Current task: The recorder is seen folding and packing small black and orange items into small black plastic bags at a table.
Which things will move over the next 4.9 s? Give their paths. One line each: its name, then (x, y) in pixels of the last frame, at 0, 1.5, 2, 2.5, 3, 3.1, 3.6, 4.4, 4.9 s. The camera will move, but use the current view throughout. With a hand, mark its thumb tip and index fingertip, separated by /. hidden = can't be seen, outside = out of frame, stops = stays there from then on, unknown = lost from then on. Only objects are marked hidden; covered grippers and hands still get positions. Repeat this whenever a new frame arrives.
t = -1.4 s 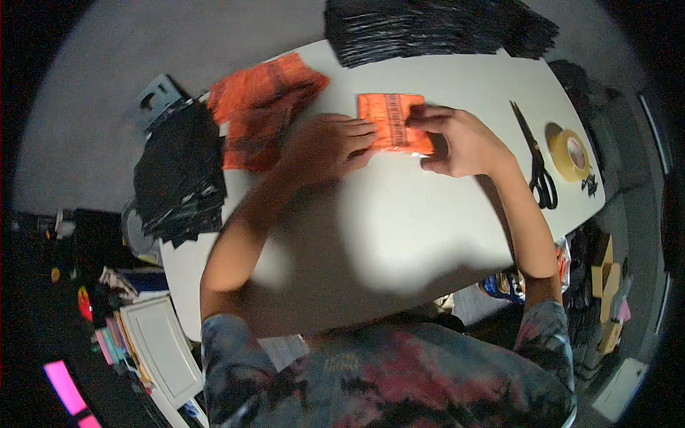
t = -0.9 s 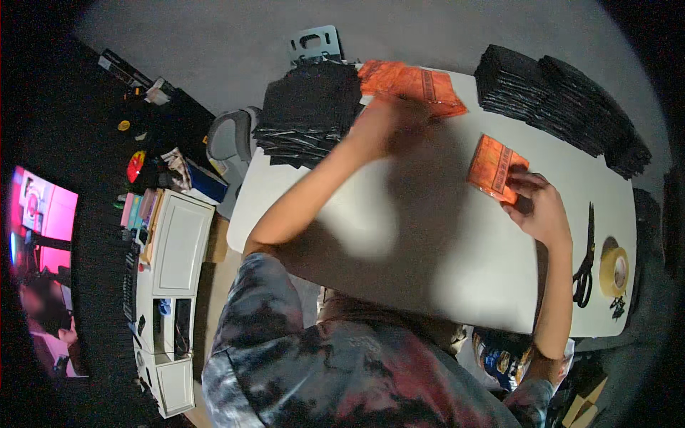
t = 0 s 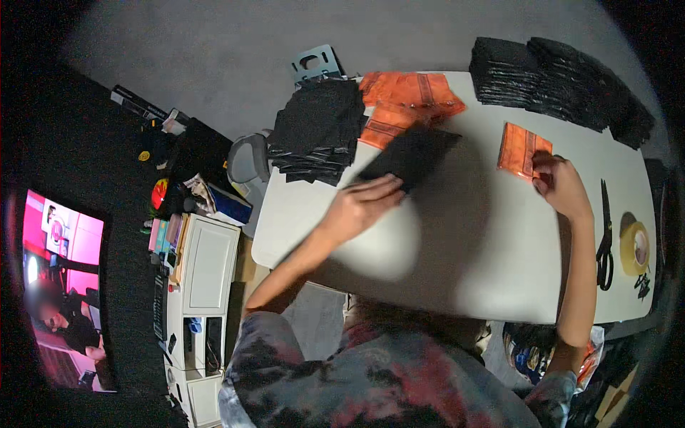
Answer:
orange packet in clear plastic: (524, 151) (543, 149) (543, 149) (542, 149) (541, 149) (542, 150) (548, 149) (540, 141) (536, 144)
small black plastic bag: (409, 160) (473, 195) (471, 195) (461, 195) (467, 197) stops
left hand: (384, 206)/(396, 195) (450, 232)/(449, 160) (445, 235)/(444, 155) (425, 223)/(431, 150) (533, 175)/(536, 156) (532, 175)/(535, 156) (535, 161)/(536, 146) (527, 140)/(521, 131) (519, 121)/(519, 125)
right hand: (541, 181)/(538, 170) (473, 219)/(493, 162) (472, 218)/(498, 160) (526, 176)/(528, 157) (562, 185)/(558, 163) (561, 186)/(558, 162) (565, 161)/(563, 153) (560, 146)/(559, 150) (559, 146)/(553, 144)

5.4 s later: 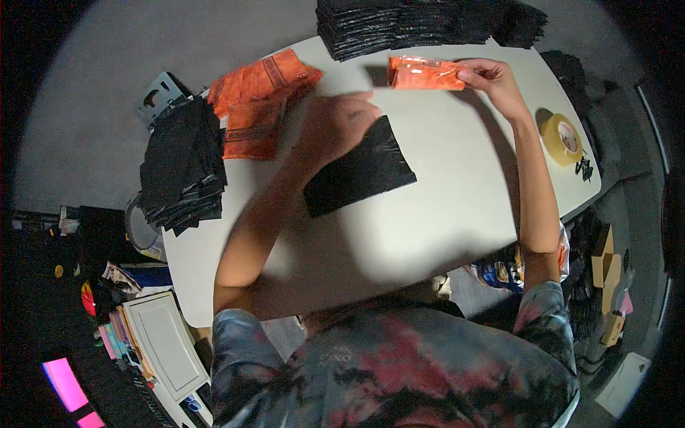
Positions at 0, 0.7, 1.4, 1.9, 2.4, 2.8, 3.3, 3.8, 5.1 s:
orange packet in clear plastic: (427, 74) (427, 79) (413, 102) (416, 108) hidden hidden hidden hidden hidden
small black plastic bag: (355, 168) (363, 131) (364, 128) (372, 130) (377, 126) (387, 141) (379, 159) (381, 81) (284, 115)
left hand: (378, 113)/(376, 102) (367, 107)/(363, 90) (372, 99)/(371, 86) (392, 102)/(393, 89) (403, 105)/(405, 93) (393, 110)/(396, 91) (388, 132)/(376, 99) (379, 75)/(362, 50) (194, 17)/(236, 3)
right hand: (457, 73)/(451, 70) (458, 74)/(451, 68) (432, 98)/(426, 91) (413, 117)/(406, 102) (414, 116)/(410, 105) (436, 150)/(432, 132) (415, 118)/(421, 119) (402, 59)/(403, 50) (382, 101)/(378, 89)

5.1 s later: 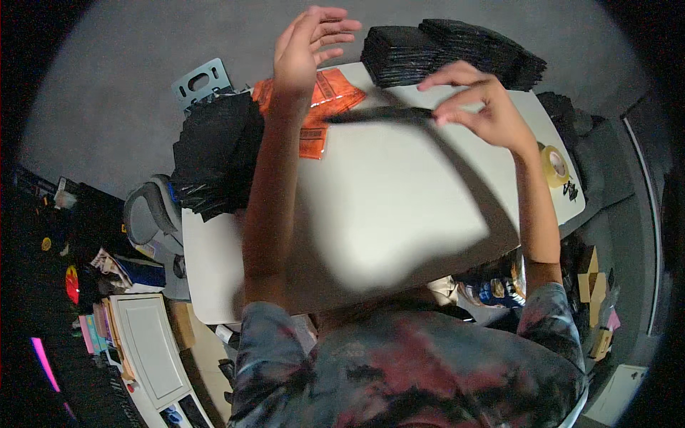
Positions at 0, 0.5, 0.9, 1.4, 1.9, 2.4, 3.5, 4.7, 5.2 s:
small black plastic bag: (380, 114) (406, 178) (401, 176) (400, 176) (400, 177) (398, 176) (404, 171) (401, 199) (399, 150)
left hand: (304, 11)/(336, 14) (397, 161)/(404, 138) (398, 175)/(406, 145) (396, 174)/(403, 145) (397, 171)/(405, 146) (386, 165)/(383, 138) (405, 155)/(405, 138) (375, 175)/(366, 171) (368, 145)/(352, 142)
right hand: (439, 122)/(436, 113) (393, 166)/(404, 128) (383, 182)/(398, 139) (381, 185)/(397, 141) (382, 185)/(397, 142) (386, 193)/(406, 150) (447, 162)/(446, 167) (418, 176)/(416, 158) (436, 140)/(452, 142)

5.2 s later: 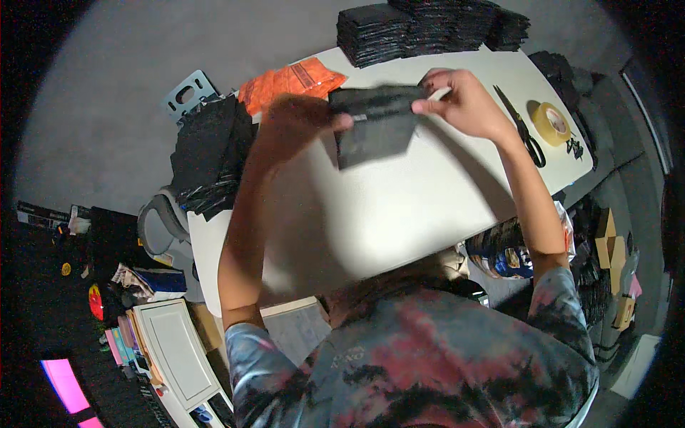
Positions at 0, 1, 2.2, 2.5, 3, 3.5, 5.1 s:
small black plastic bag: (377, 125) (377, 176) (379, 188) stops
left hand: (345, 126)/(330, 126) (351, 161)/(353, 133) (350, 188)/(352, 170) (350, 194)/(352, 171) (355, 189)/(353, 161) (366, 194)/(354, 159) (358, 205)/(356, 171)
right hand: (411, 109)/(429, 109) (395, 155)/(405, 144) (405, 180)/(406, 165) (364, 188)/(363, 150) (364, 192)/(364, 156) unknown

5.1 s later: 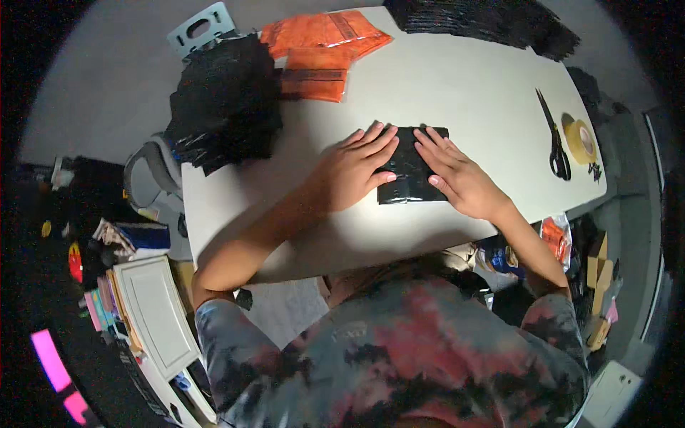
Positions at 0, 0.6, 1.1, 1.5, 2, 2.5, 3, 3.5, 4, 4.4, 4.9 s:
small black plastic bag: (412, 166) (361, 148) (366, 150) (367, 150) (368, 152) (368, 151) (368, 152) (370, 151) (371, 150) (380, 154) (398, 157)
strip of clear tape: hidden hidden hidden hidden hidden hidden (304, 289) (292, 275) (265, 238) (371, 142) (402, 154)
left hand: (391, 178)/(395, 140) (402, 276)/(404, 267) (319, 282)/(317, 272) (315, 277)/(299, 295) (312, 274)/(298, 296) (309, 275)/(296, 299) (305, 278)/(297, 286) (289, 287)/(283, 286) (256, 266)/(253, 272) (345, 153)/(342, 158) (370, 146)/(372, 159)
right hand: (430, 180)/(420, 144) (387, 141)/(363, 116) (391, 144)/(368, 121) (394, 145)/(370, 124) (393, 148)/(371, 124) (393, 149)/(370, 124) (393, 149)/(369, 125) (392, 152)/(371, 127) (392, 151)/(372, 126) (406, 145)/(389, 124) (420, 164)/(430, 120)

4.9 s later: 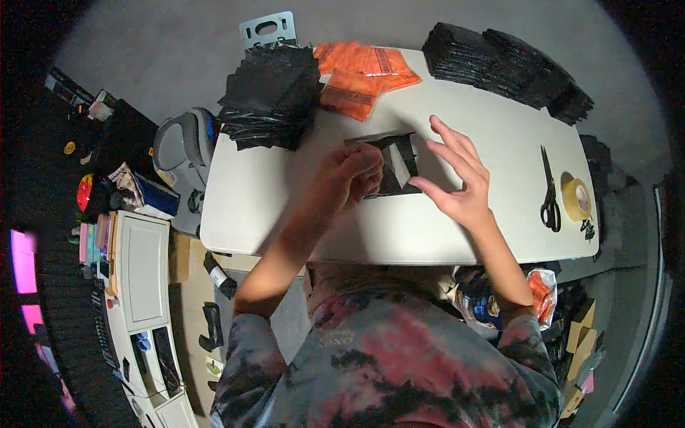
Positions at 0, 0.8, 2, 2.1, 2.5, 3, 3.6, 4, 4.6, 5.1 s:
small black plastic bag: (383, 166) (383, 166) (383, 166) (383, 166) (383, 166) (392, 162) (421, 156) (418, 157) stops
strip of clear tape: (399, 166) (402, 202) (415, 191) (418, 195) (435, 135) (401, 99) (433, 105) (436, 112) (390, 125) (394, 149)
left hand: (375, 154)/(376, 165) (373, 204)/(373, 193) (389, 200)/(393, 192) (389, 200)/(392, 189) (370, 171)/(366, 150) (380, 164)/(376, 128) (401, 159)/(401, 139) (401, 163)/(402, 144) stops
right hand: (413, 180)/(425, 143) (421, 168)/(419, 209) (426, 176)/(419, 204) (431, 173)/(425, 198) (446, 136)/(445, 145) (405, 151)/(409, 95) (444, 150)/(437, 112) (442, 160)/(439, 122) (417, 146)/(407, 139) (398, 157)/(399, 158)

